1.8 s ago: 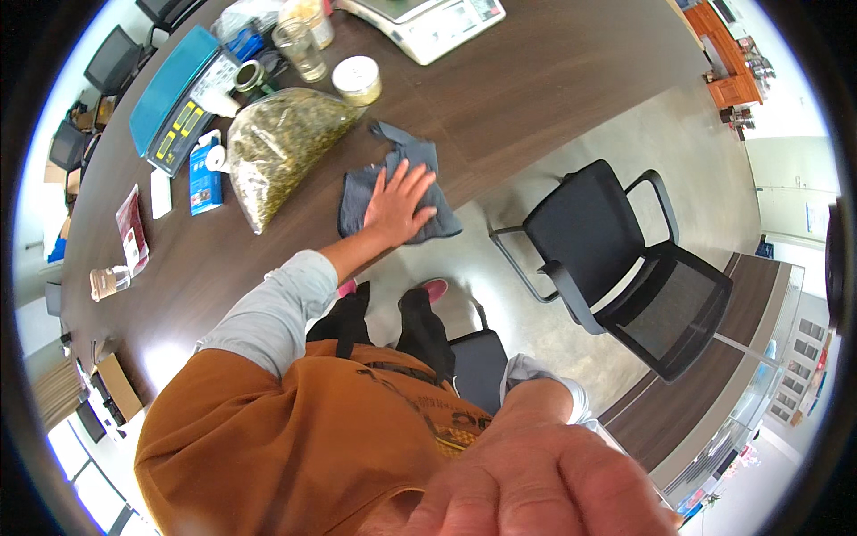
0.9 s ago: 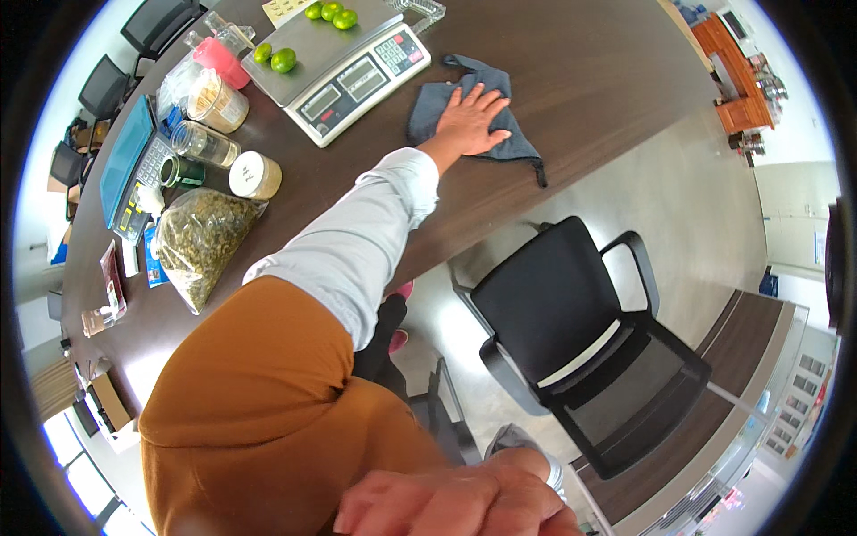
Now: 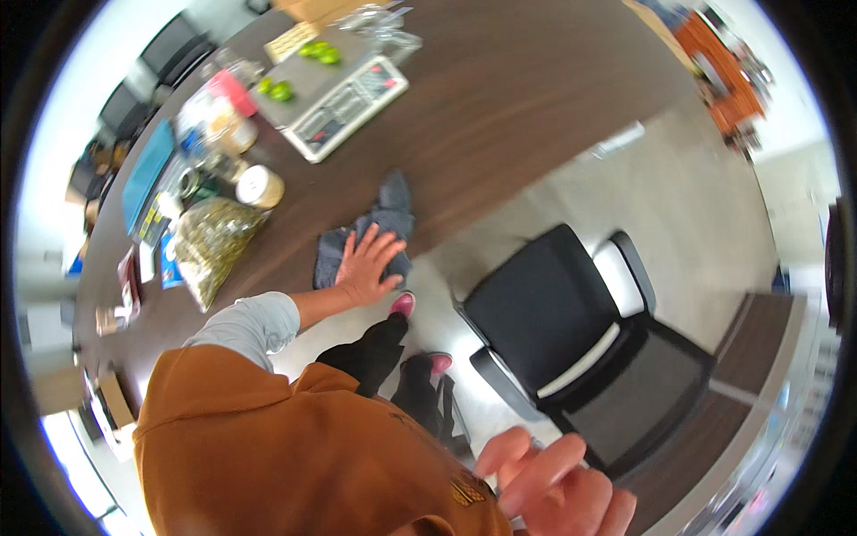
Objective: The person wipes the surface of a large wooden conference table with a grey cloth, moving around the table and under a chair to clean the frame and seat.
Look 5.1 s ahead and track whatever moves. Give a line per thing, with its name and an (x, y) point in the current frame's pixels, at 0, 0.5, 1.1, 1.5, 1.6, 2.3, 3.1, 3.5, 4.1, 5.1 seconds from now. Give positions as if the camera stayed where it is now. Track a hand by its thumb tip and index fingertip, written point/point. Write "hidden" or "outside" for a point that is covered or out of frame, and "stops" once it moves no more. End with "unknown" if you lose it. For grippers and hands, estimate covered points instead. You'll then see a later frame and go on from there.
grey cloth: (367, 245) (450, 188) (444, 184) (432, 196) (434, 193) (469, 71) (360, 203) (410, 122) (311, 225) (439, 64)
black mesh-back armchair: (576, 348) (594, 358) (591, 417) (586, 449) (593, 449) (360, 468) stops
left hand: (394, 277)/(397, 243) (466, 210)/(487, 181) (452, 201)/(477, 171) (446, 223)/(456, 191) (451, 216)/(455, 184) (495, 74)/(479, 53) (379, 209)/(366, 177) (433, 125)/(418, 102) (329, 227)/(307, 208) (462, 65)/(441, 48)
right hand: outside/(606, 508) (647, 430)/(664, 434) (621, 486)/(631, 488) (607, 535)/outside (610, 524)/(627, 523) (584, 344)/(594, 329) (617, 263)/(616, 250) (607, 265)/(604, 251) (575, 205)/(568, 190) (615, 129)/(611, 116)

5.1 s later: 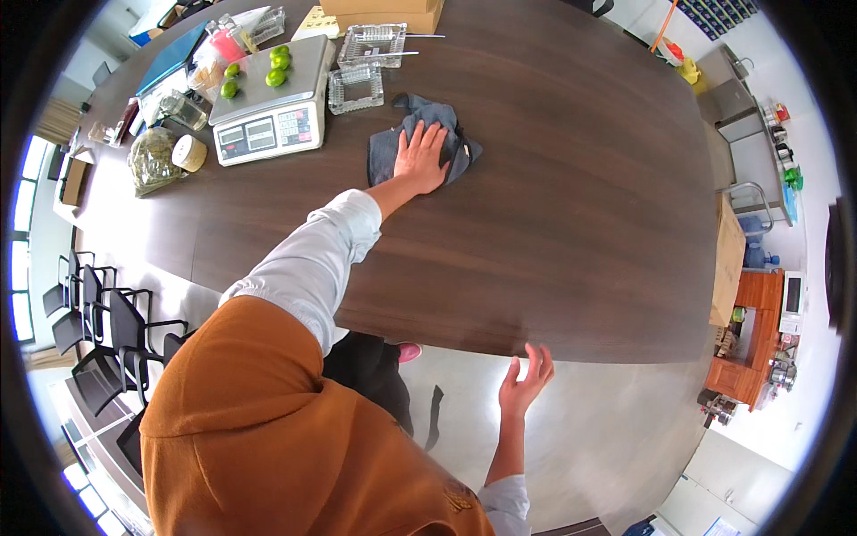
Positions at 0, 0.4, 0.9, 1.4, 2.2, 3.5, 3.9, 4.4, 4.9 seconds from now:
grey cloth: (422, 145) (459, 117) (497, 93) (603, 292) (566, 333) (588, 310) (676, 311) (673, 329) (692, 221)
right hand: (516, 361)/(527, 348) (535, 331)/(548, 321) (529, 334)/(544, 323) (528, 332)/(542, 318) (506, 416)/(522, 403) (546, 449)/(556, 440) (589, 430)/(599, 421) (629, 391)/(641, 381) (661, 334)/(669, 326)

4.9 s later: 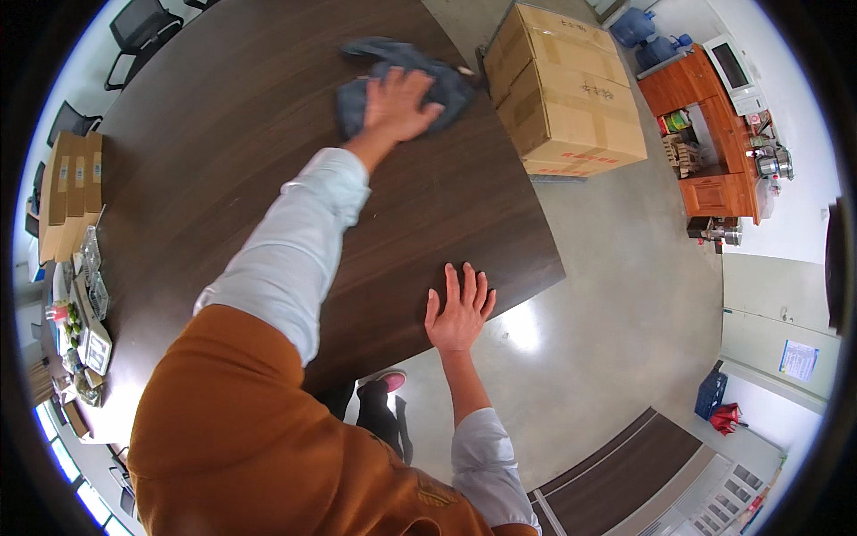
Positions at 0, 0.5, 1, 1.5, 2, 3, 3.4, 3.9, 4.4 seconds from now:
grey cloth: (404, 91) (482, 126) (343, 30) (408, 95) (255, 277) (183, 360) (237, 240) (317, 353) (240, 381)
left hand: (433, 109)/(424, 80) (497, 152)/(508, 122) (361, 28)/(344, 10) (437, 116)/(435, 86) (274, 287)/(258, 260) (203, 360)/(183, 353) (266, 250)/(245, 225) (342, 365)/(342, 358) (292, 443)/(281, 436)
right hand: (435, 290)/(452, 266) (440, 296)/(457, 273) (442, 303)/(460, 280) (445, 297)/(462, 274) (446, 288)/(461, 264) (429, 338)/(428, 322) (399, 340)/(393, 326) (362, 381)/(334, 360) (226, 377)/(212, 364)

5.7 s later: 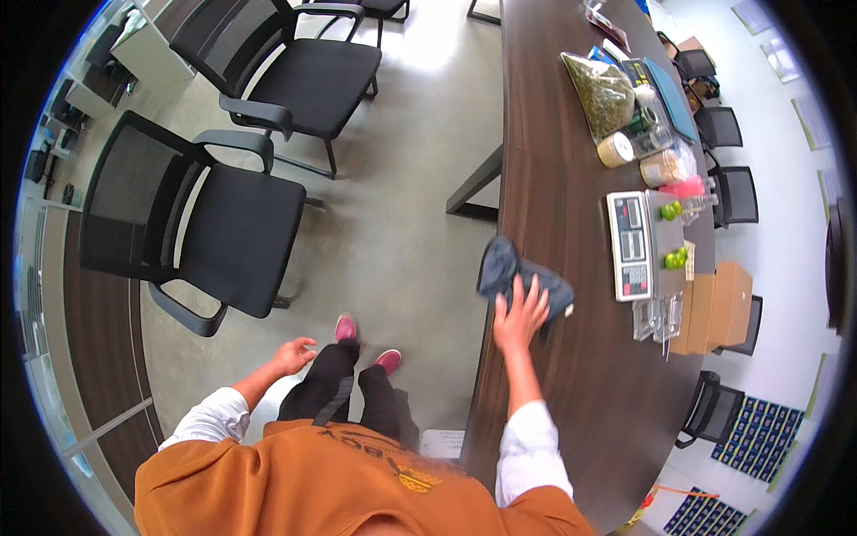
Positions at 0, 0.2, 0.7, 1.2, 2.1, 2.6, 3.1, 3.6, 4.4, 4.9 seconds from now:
grey cloth: (521, 281) (521, 315) (526, 152) (491, 191) (460, 208) (489, 187) (510, 148) (505, 46) (500, 198) (469, 368)
left hand: (314, 355)/(313, 344) (301, 328)/(298, 320) (337, 240)/(340, 233) (328, 275)/(324, 269) (318, 264)/(317, 252) (324, 283)/(323, 270) (296, 252)/(294, 238) (315, 251)/(311, 243) (267, 278)/(267, 269) (272, 369)/(273, 359)
right hand: (500, 299)/(521, 278) (493, 322)/(516, 300) (511, 173)/(503, 150) (489, 206)/(482, 200) (457, 215)/(457, 213) (477, 191)/(479, 189) (505, 159)/(505, 155) (507, 56)/(510, 55) (500, 226)/(505, 221) (471, 397)/(476, 391)

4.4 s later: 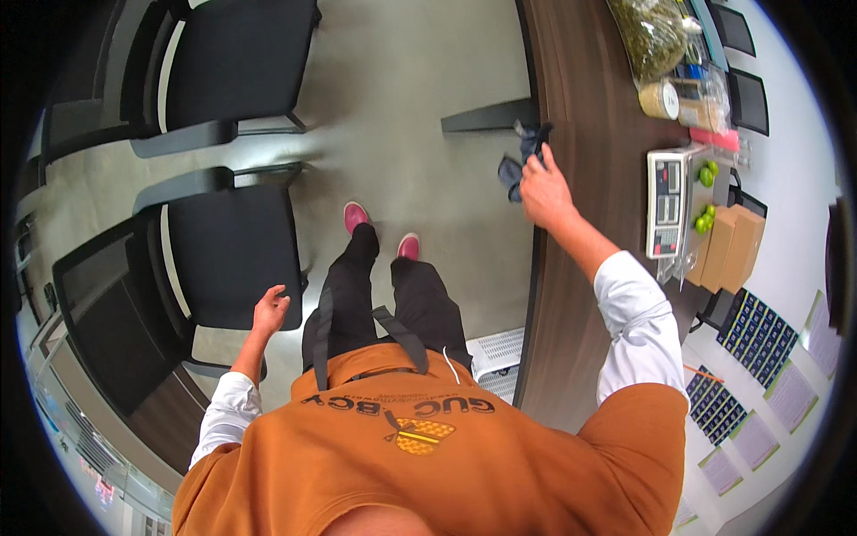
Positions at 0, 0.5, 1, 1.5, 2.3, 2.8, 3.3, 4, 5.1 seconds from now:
grey cloth: (525, 158) (512, 325) (510, 389) (503, 427) (493, 455) (478, 418) (469, 396) (468, 395) (501, 453)
left hand: (287, 299)/(282, 287) (328, 368)/(324, 357) (311, 406)/(307, 398) (333, 428)/(329, 420) (347, 453)/(344, 446) (359, 455)/(357, 450) (362, 465)/(363, 462) (358, 464)/(358, 460) (331, 445)/(327, 438)
right hand: (531, 195)/(534, 185) (518, 351)/(520, 343) (515, 408)/(517, 402) (504, 443)/(507, 438) (493, 466)/(495, 461) (478, 432)/(479, 424) (468, 405)/(468, 397) (468, 407)/(469, 399) (495, 465)/(497, 463)

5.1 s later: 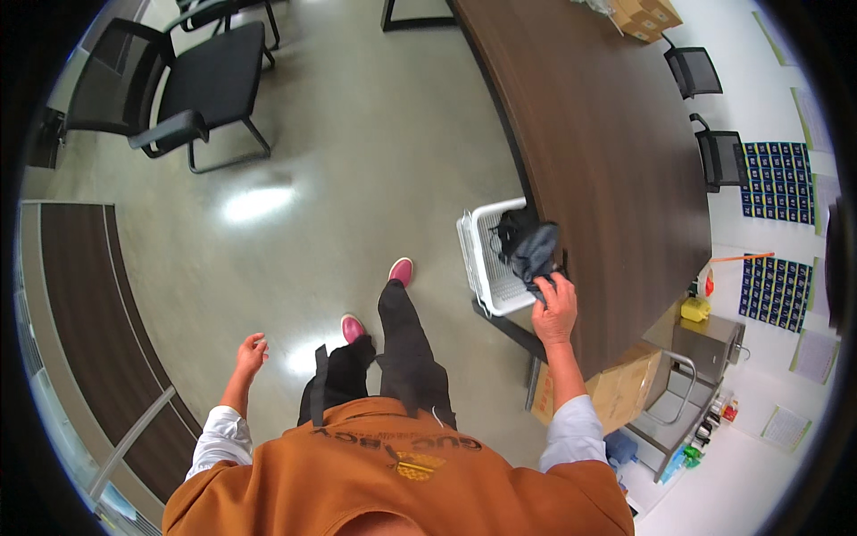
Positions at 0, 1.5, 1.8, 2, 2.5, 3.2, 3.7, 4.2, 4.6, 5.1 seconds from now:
grey cloth: (536, 256) outside outside outside outside outside outside outside stops
left hand: (265, 342)/(263, 336) (260, 27)/(259, 32) outside/(266, 6) outside outside outside unknown
right hand: (541, 300)/(539, 283) outside outside outside outside outside outside outside outside outside

